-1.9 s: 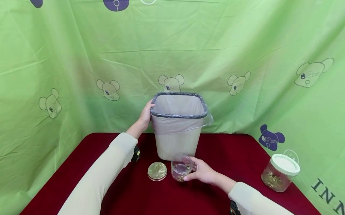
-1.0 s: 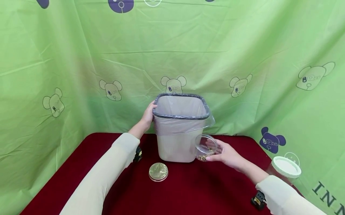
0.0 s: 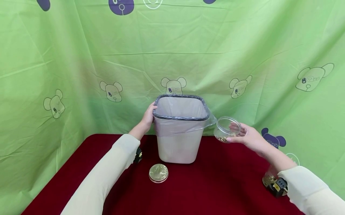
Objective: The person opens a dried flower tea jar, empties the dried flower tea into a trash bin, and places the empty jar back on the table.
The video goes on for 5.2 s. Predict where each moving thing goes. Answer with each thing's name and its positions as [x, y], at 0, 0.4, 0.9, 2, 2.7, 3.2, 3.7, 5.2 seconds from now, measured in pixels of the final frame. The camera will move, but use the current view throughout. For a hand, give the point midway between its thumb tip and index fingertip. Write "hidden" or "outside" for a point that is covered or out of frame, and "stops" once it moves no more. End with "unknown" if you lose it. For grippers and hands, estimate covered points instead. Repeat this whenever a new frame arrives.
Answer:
small clear open jar: [227, 130] [232, 122] [232, 111] [222, 94] [214, 90] [209, 89] [203, 90] [197, 94]
right hand: [233, 132] [238, 124] [239, 111] [226, 96] [218, 93] [214, 90] [209, 92] [206, 93]

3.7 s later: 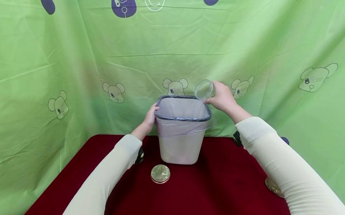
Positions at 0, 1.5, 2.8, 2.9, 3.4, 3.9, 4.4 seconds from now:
small clear open jar: [205, 91] [199, 94] [198, 97] [197, 97] [197, 98] stops
right hand: [211, 93] [208, 94] [206, 94] [206, 94] [205, 94] [204, 94] [203, 93]

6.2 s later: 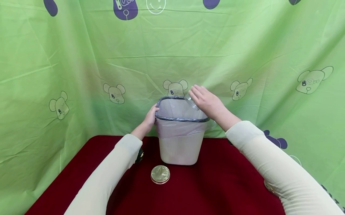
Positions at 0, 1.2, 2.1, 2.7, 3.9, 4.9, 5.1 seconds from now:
small clear open jar: [194, 101] [192, 99] [191, 98] [191, 100] [194, 95] [208, 90] [213, 91]
right hand: [199, 94] [189, 100] [189, 103] [189, 106] [194, 90] [214, 91] [218, 93]

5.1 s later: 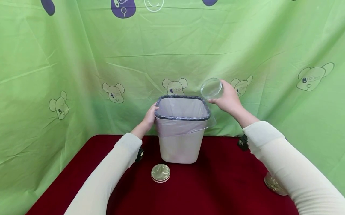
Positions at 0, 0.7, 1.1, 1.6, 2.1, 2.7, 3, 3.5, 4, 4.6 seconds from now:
small clear open jar: [212, 90] [223, 97] [227, 103] [226, 114] [223, 123] [217, 137] [214, 144] [210, 152] [209, 156] [210, 157]
right hand: [217, 91] [228, 97] [232, 105] [231, 115] [228, 125] [219, 140] [215, 147] [214, 155] [215, 158] [216, 160]

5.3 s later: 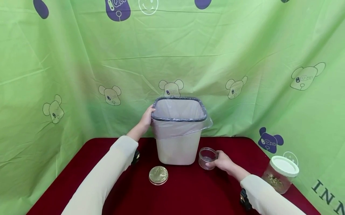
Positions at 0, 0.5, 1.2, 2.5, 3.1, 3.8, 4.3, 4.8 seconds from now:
flower tea jar with pale green lid: [280, 175] [280, 175] [280, 175] [280, 175] [278, 174] [277, 174] [262, 168] [242, 165]
right hand: [215, 160] [227, 142] [266, 135] [297, 162] [284, 168] [280, 169] [267, 164] [246, 160]

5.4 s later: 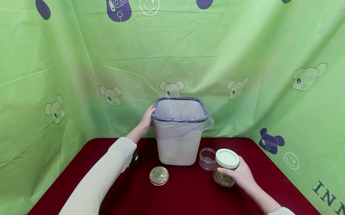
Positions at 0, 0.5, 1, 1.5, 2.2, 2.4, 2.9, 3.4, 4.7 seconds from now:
flower tea jar with pale green lid: [226, 168] [214, 168] [203, 169] [195, 170] [186, 174] [184, 175] [181, 177] stops
left hand: [157, 107] [153, 109] [152, 123] [158, 142] [172, 160] [176, 162] [182, 168] [186, 169] [187, 170]
right hand: [229, 162] [216, 163] [205, 164] [196, 166] [187, 171] [185, 172] [182, 174] stops

